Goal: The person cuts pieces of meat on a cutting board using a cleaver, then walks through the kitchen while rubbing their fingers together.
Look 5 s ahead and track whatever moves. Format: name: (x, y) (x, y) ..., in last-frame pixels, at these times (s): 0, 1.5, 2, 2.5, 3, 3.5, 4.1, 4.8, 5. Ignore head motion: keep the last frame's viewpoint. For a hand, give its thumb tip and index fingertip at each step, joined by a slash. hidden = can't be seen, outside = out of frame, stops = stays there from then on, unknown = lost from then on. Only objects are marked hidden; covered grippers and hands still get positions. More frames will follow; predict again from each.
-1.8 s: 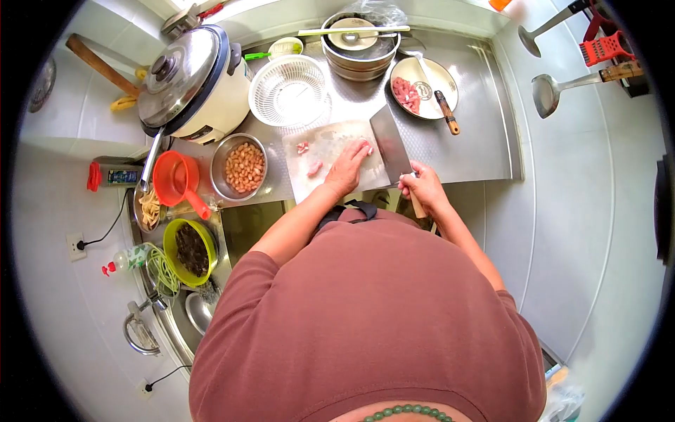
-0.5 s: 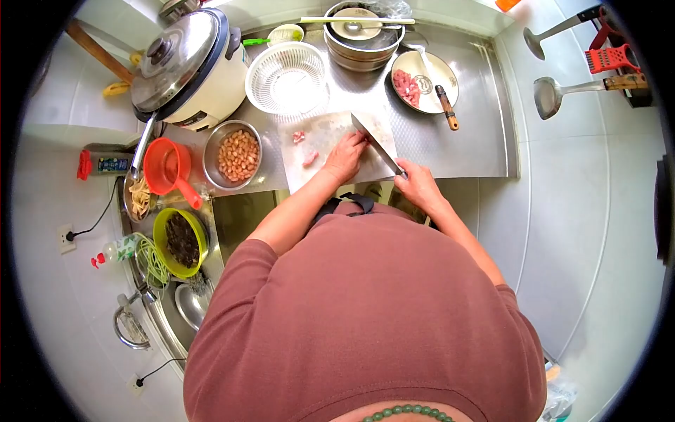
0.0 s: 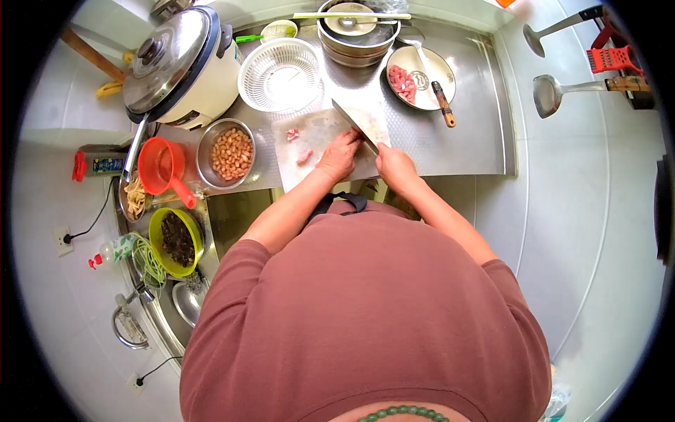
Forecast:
steel cleaver with wooden handle: (361, 132) (376, 152) (368, 144) (372, 145) (383, 150) (378, 151) (369, 145) stops
left hand: (352, 152)/(362, 139) (346, 150)/(356, 141) (348, 151)/(357, 140) (345, 152)/(355, 141) (342, 147)/(350, 138) (349, 146)/(359, 139) (328, 134)/(337, 127) (332, 158)/(334, 151) (349, 148)/(351, 141)
right hand: (379, 157)/(380, 153) (396, 177)/(395, 171) (389, 168)/(390, 164) (391, 170)/(394, 167) (403, 176)/(401, 172) (396, 176)/(398, 174) (389, 169)/(388, 166) stops

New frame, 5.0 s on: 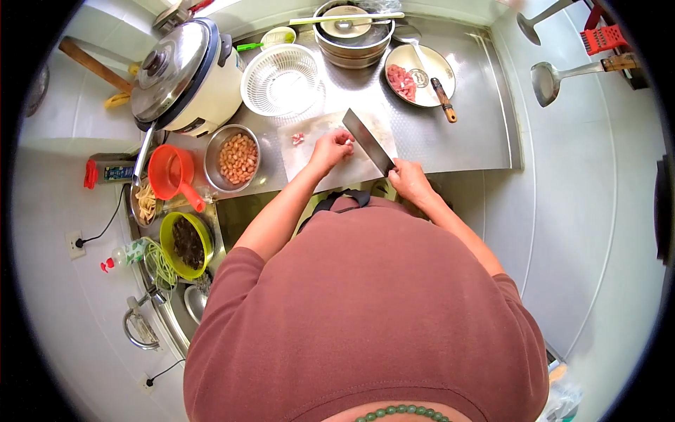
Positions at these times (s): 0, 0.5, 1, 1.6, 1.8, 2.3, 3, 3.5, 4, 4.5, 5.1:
piece of raw meat: (349, 142) (357, 138) (354, 137) (356, 137) (354, 139) (350, 145) (349, 146) (350, 142) (361, 132) stops
oblong chunk of raw meat: (311, 162) (311, 162) (311, 162) (311, 162) (311, 162) (311, 162) (311, 162) (311, 162) (311, 162) (318, 161) (338, 141)
left hand: (351, 148)/(353, 141) (354, 139)/(353, 140) (349, 138)/(349, 131) (351, 139)/(351, 135) (348, 139)/(348, 135) (348, 147)/(347, 143) (349, 147)/(348, 143) (347, 145)/(349, 141) (308, 139)/(314, 133) (323, 162)/(315, 160) (346, 147)/(345, 140)

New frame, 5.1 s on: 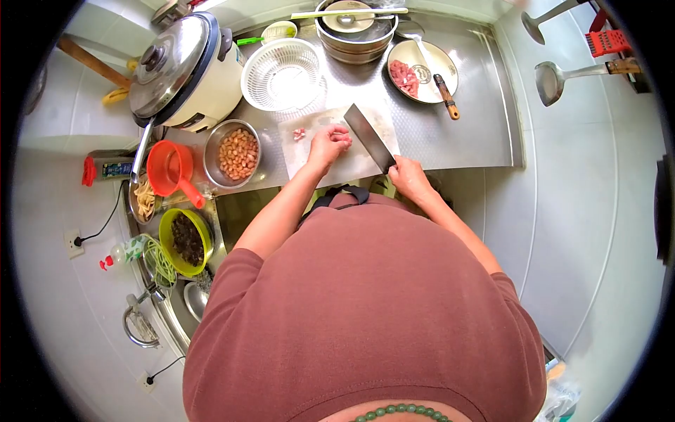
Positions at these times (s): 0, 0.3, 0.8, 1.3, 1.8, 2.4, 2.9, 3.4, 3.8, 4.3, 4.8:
steel cleaver with wooden handle: (373, 143) (374, 144) (374, 144) (374, 144) (374, 146) (372, 150) (358, 135) (373, 150) (371, 155) (357, 140) (373, 157)
oblong chunk of raw meat: (341, 137) (354, 143) stops
left hand: (348, 143)/(347, 136) (355, 145)/(357, 140) (348, 137)/(346, 133) (353, 144)/(352, 135) (346, 146)/(346, 139) (355, 148)/(353, 145) (355, 149)/(354, 140) (343, 145)/(344, 142) (354, 151)/(352, 147) (355, 150)/(353, 144) (325, 137)/(329, 130)
right hand: (394, 167)/(392, 164) (394, 167)/(393, 164) (394, 167)/(393, 163) (393, 168)/(393, 163) (392, 173)/(391, 164) (391, 176)/(391, 168) (379, 160)/(379, 156) (394, 177)/(395, 175) (391, 182)/(393, 180) (376, 166)/(380, 165) (396, 184)/(394, 177)

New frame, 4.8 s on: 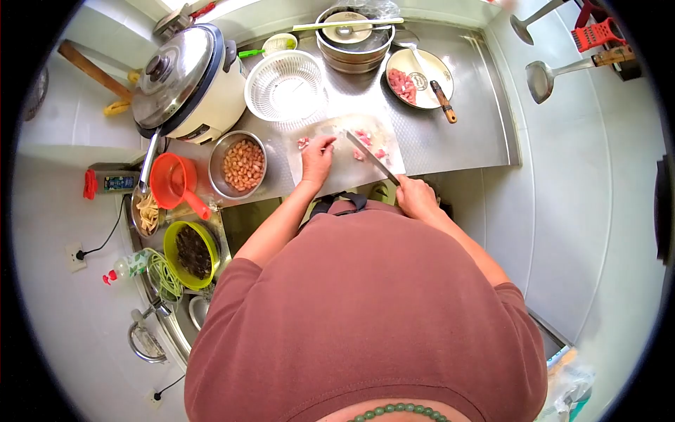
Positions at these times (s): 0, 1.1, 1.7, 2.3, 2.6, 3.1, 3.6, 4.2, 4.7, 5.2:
steel cleaver with wooden handle: (378, 162) (410, 169) (383, 167) (396, 135) (421, 99) (431, 99) (421, 122) (375, 144) (366, 141) (367, 141)
piece of raw meat: (363, 137) (366, 142) (364, 144) (382, 111) (407, 76) (408, 84) hidden hidden hidden hidden
oblong chunk of raw meat: (359, 155) (363, 153) (365, 153) (382, 119) (406, 82) (408, 92) hidden hidden hidden hidden
left hand: (330, 145)/(333, 138) (354, 152)/(364, 129) (359, 155)/(363, 135) (384, 123)/(382, 103) (413, 88)/(407, 71) (404, 82)/(406, 73) (376, 118)/(378, 108) (313, 151)/(311, 140) (304, 148)/(304, 139) (305, 145)/(304, 141)
right hand: (401, 187)/(399, 181) (417, 194)/(415, 194) (387, 192)/(387, 191) (398, 161)/(399, 161) (421, 119)/(421, 120) (437, 119)/(436, 120) (434, 151)/(430, 149) (391, 166)/(390, 167) (379, 157)/(381, 161) (384, 158)/(389, 145)

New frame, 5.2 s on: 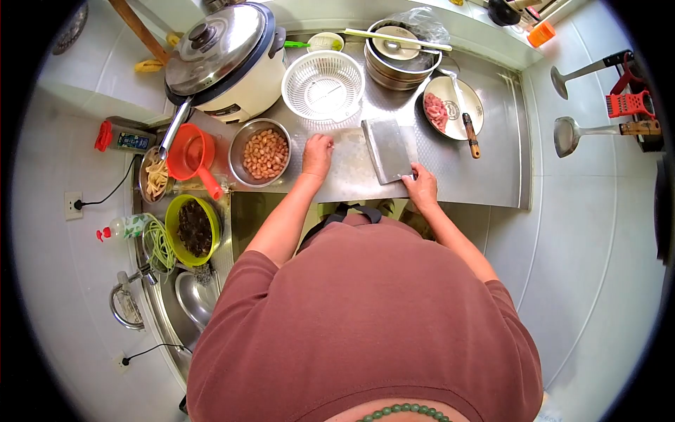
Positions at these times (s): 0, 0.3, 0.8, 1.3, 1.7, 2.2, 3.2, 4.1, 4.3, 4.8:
small fatty meat scrap: (330, 143) (331, 144) (334, 145) (331, 159) (329, 186) (292, 250) (236, 366) outside outside outside
left hand: (331, 148)/(331, 144) (331, 149)/(331, 144) (331, 146)/(332, 143) (332, 161)/(331, 152) (329, 190)/(330, 178) (293, 252)/(288, 241) (236, 367)/(233, 366) outside outside outside
right hand: (404, 177)/(412, 166) (404, 173)/(409, 162) (342, 152)/(339, 140) (334, 162)/(334, 157) (331, 189)/(333, 186) (293, 251)/(294, 246) (234, 366)/(232, 363) outside outside outside

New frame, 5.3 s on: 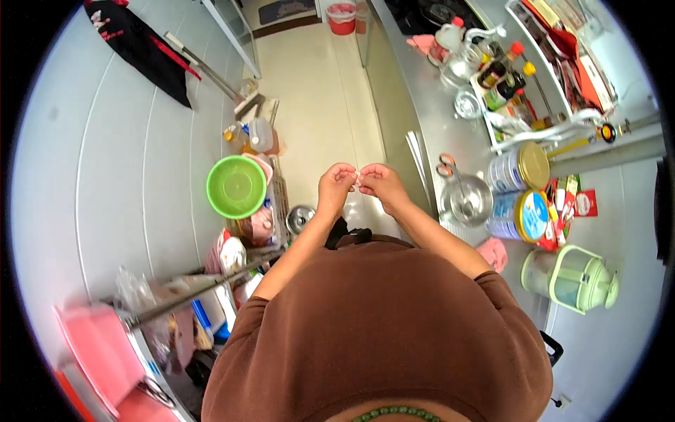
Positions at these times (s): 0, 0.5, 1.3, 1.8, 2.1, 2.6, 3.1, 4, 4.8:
small fatty meat scrap: (358, 179) (313, 90) (324, 5) outside outside outside outside outside hidden
left hand: (354, 175)/(355, 172) (312, 90)/(312, 89) (323, 3)/(323, 2) outside outside outside outside outside outside
right hand: (360, 177)/(362, 174) (315, 89)/(315, 87) (328, 5)/(325, 6) outside outside outside outside outside outside

